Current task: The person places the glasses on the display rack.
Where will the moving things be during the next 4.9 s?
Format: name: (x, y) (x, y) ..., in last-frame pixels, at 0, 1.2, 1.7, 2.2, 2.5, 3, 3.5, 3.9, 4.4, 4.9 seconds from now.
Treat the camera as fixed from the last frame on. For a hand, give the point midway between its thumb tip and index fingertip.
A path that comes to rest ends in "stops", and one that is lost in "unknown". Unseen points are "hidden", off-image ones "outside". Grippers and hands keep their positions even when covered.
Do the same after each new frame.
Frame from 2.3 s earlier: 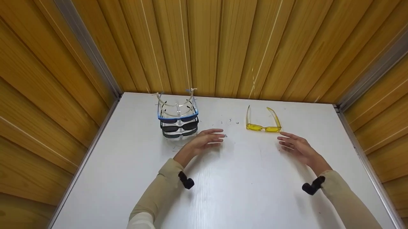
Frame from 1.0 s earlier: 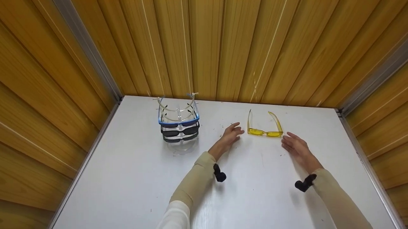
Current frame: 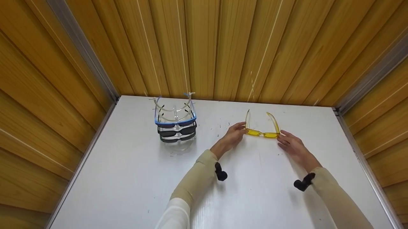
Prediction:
yellow glasses: (263, 134) (261, 140) (258, 145) (256, 150) (253, 154) (249, 160) (247, 163) (244, 164) (240, 166) (236, 164)
left hand: (251, 129) (248, 134) (245, 136) (243, 141) (240, 145) (235, 149) (232, 152) (228, 153) (224, 155) (220, 154)
right hand: (285, 136) (283, 140) (282, 142) (276, 147) (273, 151) (272, 157) (269, 160) (266, 160) (265, 160) (262, 160)

